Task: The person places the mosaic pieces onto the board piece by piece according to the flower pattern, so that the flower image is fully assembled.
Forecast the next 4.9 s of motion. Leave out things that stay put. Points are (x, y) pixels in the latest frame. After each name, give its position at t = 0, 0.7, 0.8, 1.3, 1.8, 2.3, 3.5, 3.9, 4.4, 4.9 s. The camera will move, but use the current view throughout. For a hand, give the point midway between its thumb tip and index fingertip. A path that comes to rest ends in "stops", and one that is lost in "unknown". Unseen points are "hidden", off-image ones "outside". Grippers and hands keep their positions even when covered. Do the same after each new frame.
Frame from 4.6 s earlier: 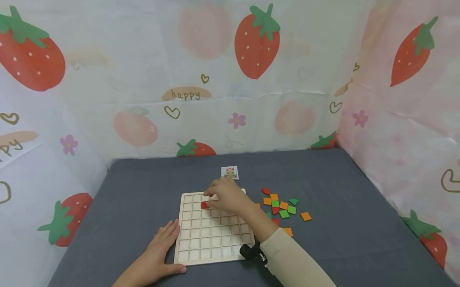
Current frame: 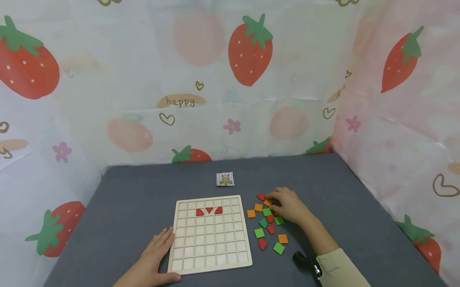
orange square tile: (268, 203) (269, 204) (270, 204) (271, 205) (270, 203) (267, 199) (226, 203) (215, 208) (209, 213) (209, 217)
right hand: (262, 198) (263, 201) (264, 201) (265, 203) (263, 200) (260, 197) (223, 200) (213, 205) (207, 210) (206, 212)

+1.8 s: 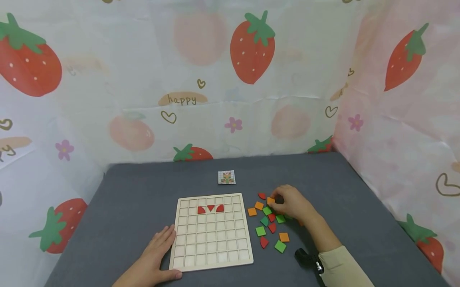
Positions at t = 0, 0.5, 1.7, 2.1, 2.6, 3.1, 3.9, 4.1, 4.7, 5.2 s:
orange square tile: (271, 201) (268, 197) (227, 201) (216, 206) (210, 210) (210, 214) stops
right hand: (265, 199) (261, 195) (224, 198) (214, 203) (208, 207) (208, 210) (207, 212) (207, 212) (207, 213) (207, 207)

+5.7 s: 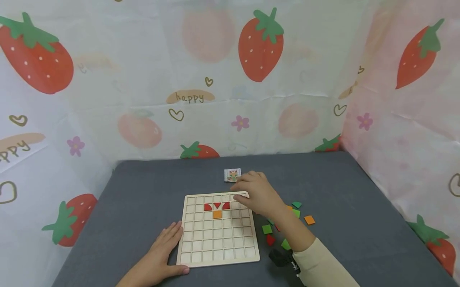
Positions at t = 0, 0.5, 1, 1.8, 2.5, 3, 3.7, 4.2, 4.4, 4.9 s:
orange square tile: (265, 204) (265, 204) (265, 204) (265, 204) (265, 203) (265, 203) (263, 199) (250, 196) (241, 199) (230, 202)
right hand: (230, 191) (255, 196) (261, 196) (258, 201) (259, 200) (259, 201) (256, 196) (245, 193) (237, 197) (227, 199)

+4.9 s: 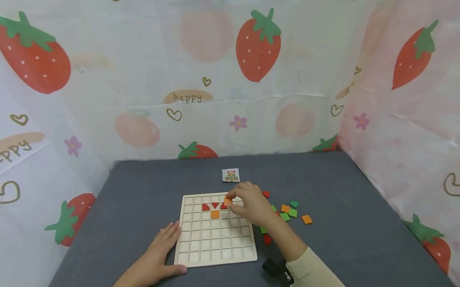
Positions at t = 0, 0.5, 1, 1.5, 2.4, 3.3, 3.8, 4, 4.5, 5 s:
orange square tile: (228, 202) (224, 209) (225, 213) stops
right hand: (224, 199) (221, 206) (222, 209) (220, 210) (224, 202) (283, 196) (297, 210) (297, 213) stops

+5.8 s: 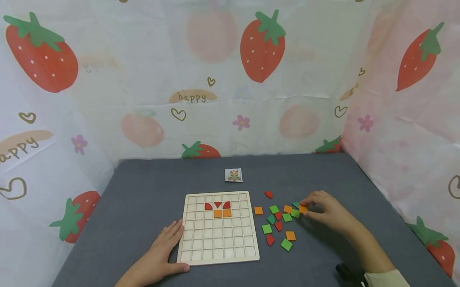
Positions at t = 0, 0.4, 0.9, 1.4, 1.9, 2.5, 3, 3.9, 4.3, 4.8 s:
orange square tile: (303, 209) (287, 197) (261, 192) (239, 193) (221, 198) (209, 209) (209, 213) stops
right hand: (293, 206) (280, 197) (255, 190) (234, 191) (218, 196) (206, 204) (206, 209) stops

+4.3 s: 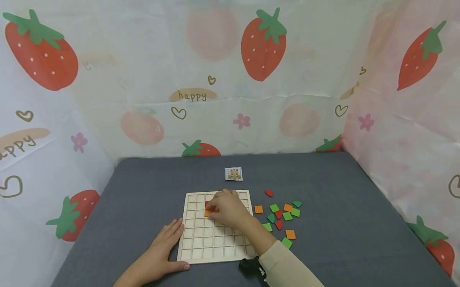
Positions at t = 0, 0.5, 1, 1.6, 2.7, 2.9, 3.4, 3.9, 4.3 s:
right hand: (206, 209) (207, 208) (226, 196) (248, 197) (253, 204) stops

